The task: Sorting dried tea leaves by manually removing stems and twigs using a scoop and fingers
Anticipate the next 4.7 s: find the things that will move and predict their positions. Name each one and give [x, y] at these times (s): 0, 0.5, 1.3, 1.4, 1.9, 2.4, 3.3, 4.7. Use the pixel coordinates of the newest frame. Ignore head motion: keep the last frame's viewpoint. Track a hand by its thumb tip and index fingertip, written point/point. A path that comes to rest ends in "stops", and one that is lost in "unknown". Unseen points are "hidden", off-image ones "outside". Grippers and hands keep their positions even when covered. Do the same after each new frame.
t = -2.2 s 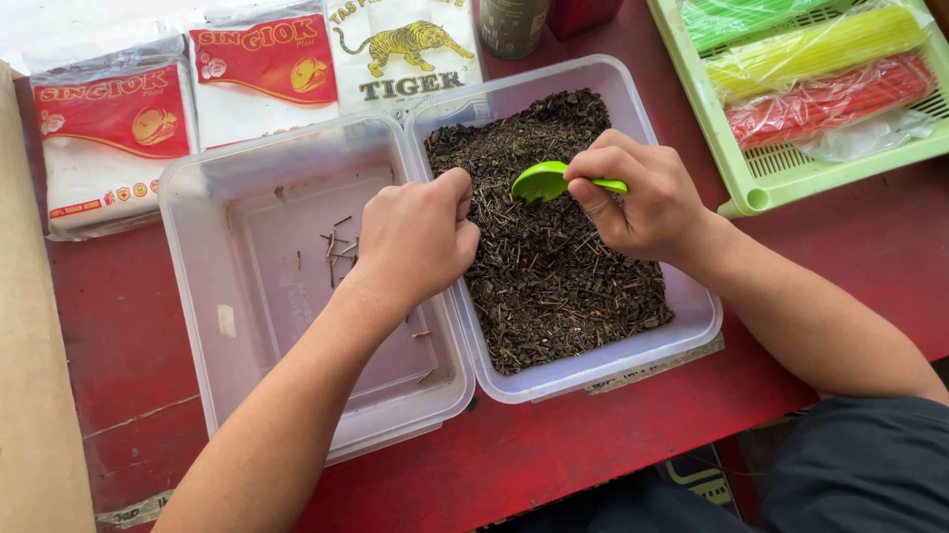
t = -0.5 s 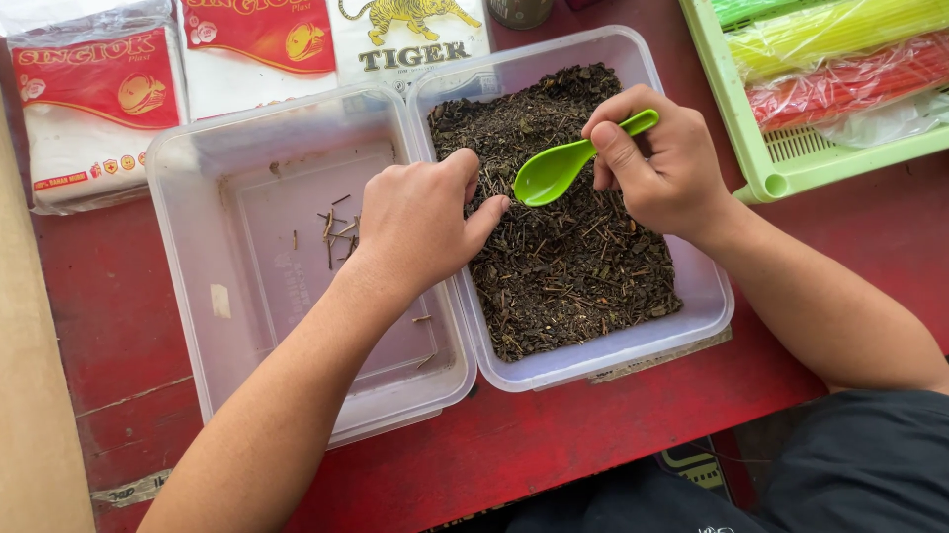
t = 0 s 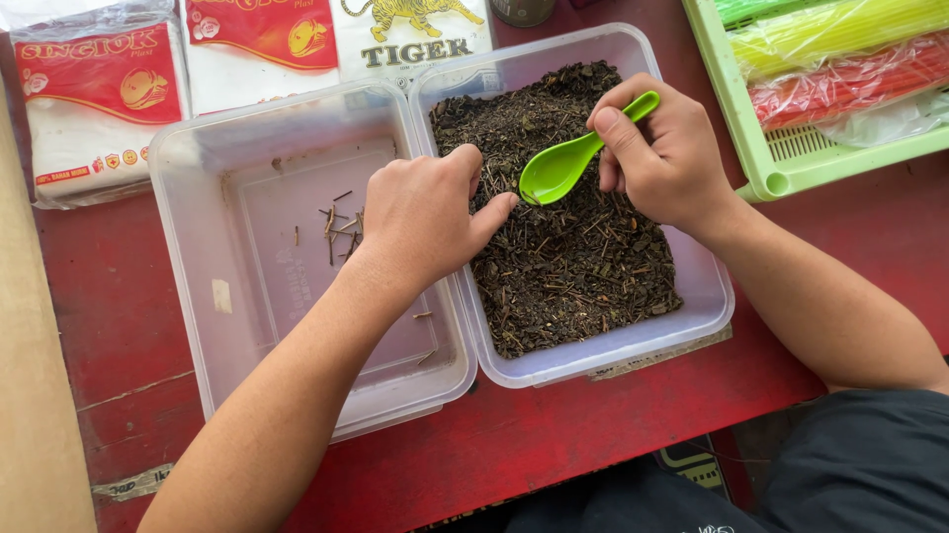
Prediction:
green plastic spoon: [584, 150] [584, 148] [583, 149] [584, 148] [590, 141] [592, 142] [593, 144] [563, 151]
thin brown tea twig: [529, 198] [522, 193] [510, 185] [510, 185] hidden hidden [442, 203] hidden
left hand: [511, 197]/[461, 193] [536, 187]/[463, 192] [518, 191]/[490, 207] [516, 192]/[491, 205] [487, 213]/[493, 201] [497, 212]/[489, 215] [437, 187]/[416, 221] [455, 198]/[449, 188]
right hand: [596, 112]/[597, 126] [603, 116]/[597, 128] [612, 128]/[600, 133] [614, 127]/[602, 133] [616, 122]/[608, 123] [619, 122]/[608, 127] [620, 125]/[610, 128] [585, 173]/[561, 151]

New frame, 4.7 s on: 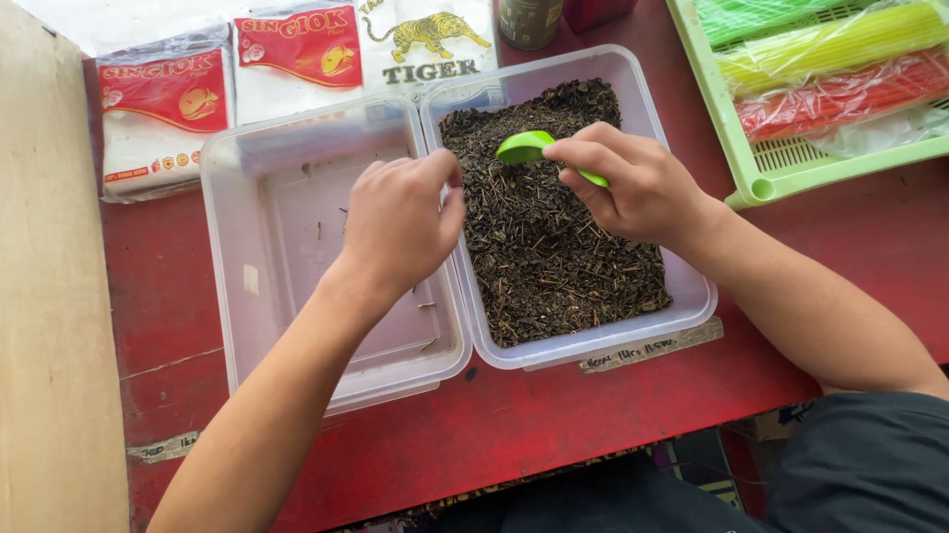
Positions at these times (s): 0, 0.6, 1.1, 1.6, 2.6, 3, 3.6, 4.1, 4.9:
green plastic spoon: [549, 151] [552, 157] [556, 149] [560, 151] [564, 145] [562, 154] [560, 154] [571, 146] [597, 142]
thin brown tea twig: hidden hidden hidden hidden [514, 174] [514, 191] [499, 191] [421, 210] hidden
left hand: [457, 196]/[452, 187] [475, 195]/[470, 185] [473, 202]/[476, 190] [481, 208]/[485, 194] [488, 208]/[500, 180] [500, 198]/[488, 193] [494, 190]/[484, 202] [403, 216]/[409, 233] [411, 205]/[402, 214]
right hand: [568, 170]/[547, 151] [581, 158]/[563, 150] [578, 157]/[563, 149] [581, 128]/[567, 140] [582, 118]/[568, 134] [584, 124]/[568, 140] [586, 137]/[568, 145] [599, 134]/[583, 134] [620, 140]/[608, 134]

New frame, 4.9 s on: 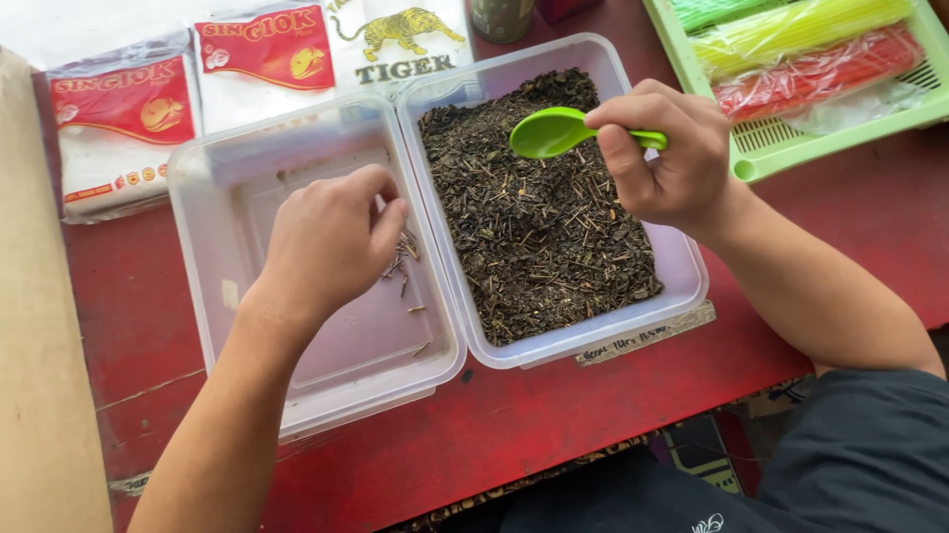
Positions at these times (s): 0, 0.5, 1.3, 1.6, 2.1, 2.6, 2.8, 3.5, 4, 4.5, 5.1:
green plastic spoon: [581, 130] [619, 168] [578, 160] [568, 151] [572, 166] [552, 164] [540, 165] [537, 165] [534, 158] [558, 158] [555, 182]
left hand: [395, 206]/[386, 217] [467, 219]/[453, 224] [472, 211]/[454, 220] [474, 215]/[457, 217] [470, 211]/[455, 221] [476, 204]/[464, 209] [481, 202]/[471, 210] [498, 225]/[468, 217] [499, 219]/[470, 215] [490, 214]/[472, 212] [502, 220]/[466, 216]
right hand: [605, 127]/[592, 121] [610, 122]/[627, 133] [570, 110]/[583, 118] [575, 105]/[573, 120] [568, 117]/[578, 123] [563, 115]/[560, 136] [545, 120]/[547, 139] [543, 126]/[546, 136] [544, 116]/[547, 130] [562, 144]/[571, 149] [563, 130]/[565, 149]

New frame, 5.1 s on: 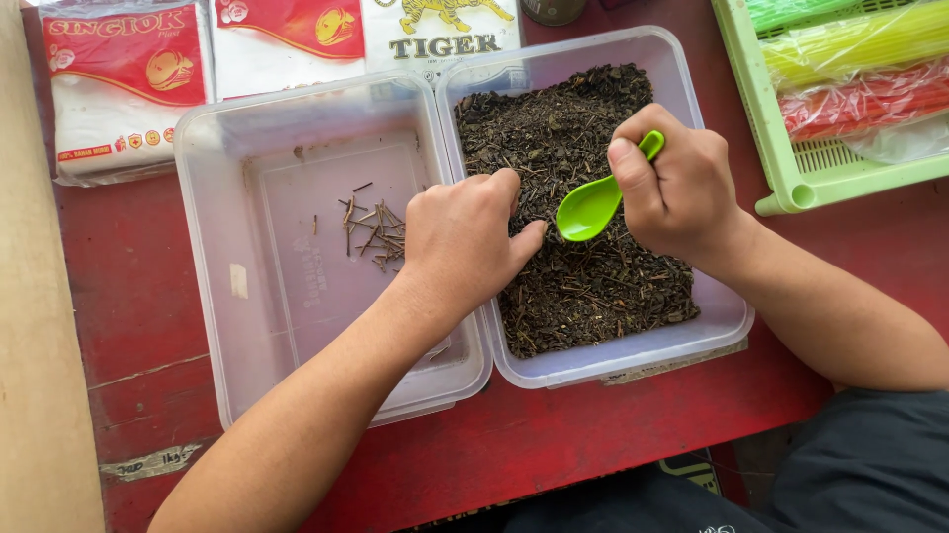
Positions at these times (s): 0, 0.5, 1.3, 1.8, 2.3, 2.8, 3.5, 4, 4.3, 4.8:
green plastic spoon: [607, 192] [596, 183] [601, 160] [605, 154] [596, 121] [606, 143] [604, 133] [624, 159] [613, 182] [624, 179]
thin brown tea twig: hidden [558, 224] [541, 207] hidden hidden hidden hidden hidden hidden hidden
left hand: [541, 227]/[503, 219] [547, 220]/[498, 213] [527, 209]/[507, 215] [459, 203]/[449, 207] [391, 204]/[376, 226] [390, 198]/[372, 222] [479, 209]/[492, 187] [481, 212]/[494, 195] stops
right hand: [624, 137]/[622, 158] [612, 133]/[614, 150] [629, 114]/[623, 130] [637, 109]/[622, 127] [656, 103]/[613, 106] [618, 120]/[619, 125] [615, 123]/[621, 125] [633, 135]/[638, 145] [618, 149]/[618, 162] [641, 146]/[643, 165]

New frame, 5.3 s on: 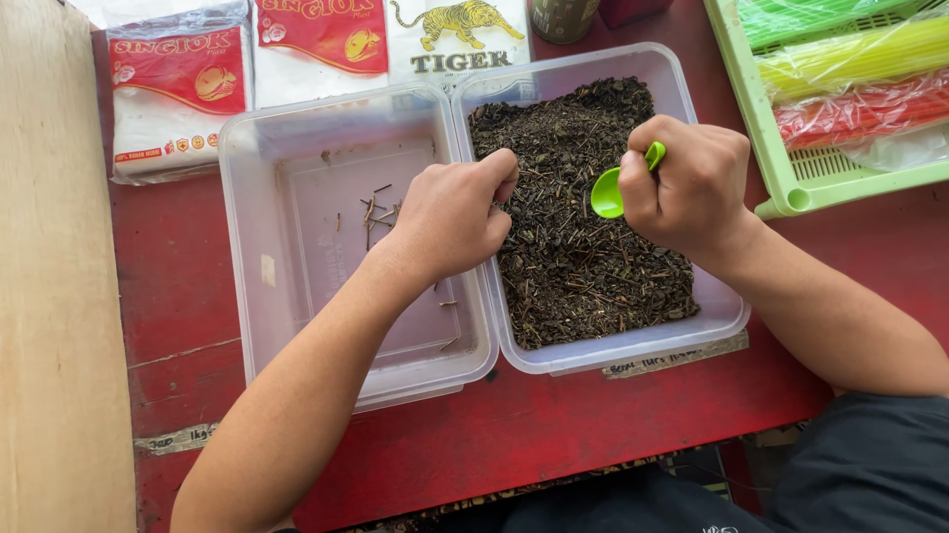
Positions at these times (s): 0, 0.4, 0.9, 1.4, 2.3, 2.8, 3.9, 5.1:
green plastic spoon: [620, 185] [619, 178] [612, 167] [599, 157] [597, 169] [596, 170] [577, 189] [600, 184]
thin brown tea twig: [584, 203] [584, 203] [565, 205] [543, 191] hidden hidden hidden hidden
left hand: [489, 212]/[501, 197] [486, 216]/[495, 198] [490, 215]/[499, 200] [553, 201]/[505, 214] [432, 220]/[426, 238] [403, 218]/[398, 231] [501, 191]/[506, 168] [483, 203]/[507, 170]
right hand: [631, 146]/[636, 165] [631, 139]/[633, 151] [626, 128]/[626, 141] [612, 122]/[614, 136] [607, 178]/[606, 171] [601, 178]/[604, 169] [596, 188]/[571, 174] [615, 195]/[599, 176]

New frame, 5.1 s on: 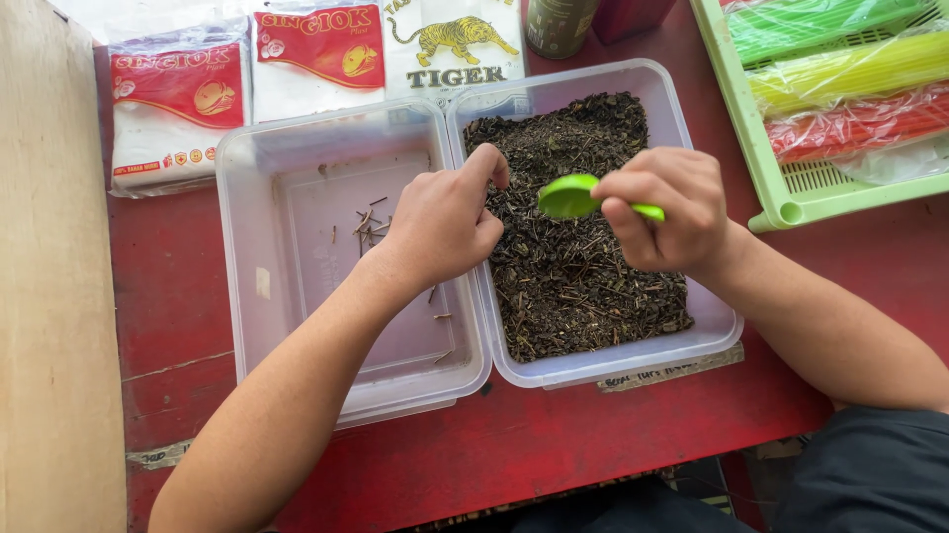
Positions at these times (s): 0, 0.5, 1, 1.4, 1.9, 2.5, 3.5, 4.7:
green plastic spoon: [592, 200] [603, 177] [606, 191] [603, 195] [647, 193] [621, 195] [586, 195] [559, 164]
left hand: [477, 217]/[501, 185] [480, 214]/[520, 183] [480, 216]/[518, 187] [481, 216]/[515, 192] [481, 220]/[508, 200] [480, 216]/[510, 195] [478, 220]/[493, 189] [480, 219]/[496, 189]
right hand: [606, 211]/[591, 192] [610, 159]/[611, 162] [601, 155]/[617, 171] [597, 168]/[591, 175] [649, 178]/[657, 169] [621, 179]/[621, 182] [588, 179]/[579, 170] [565, 150]/[558, 154]

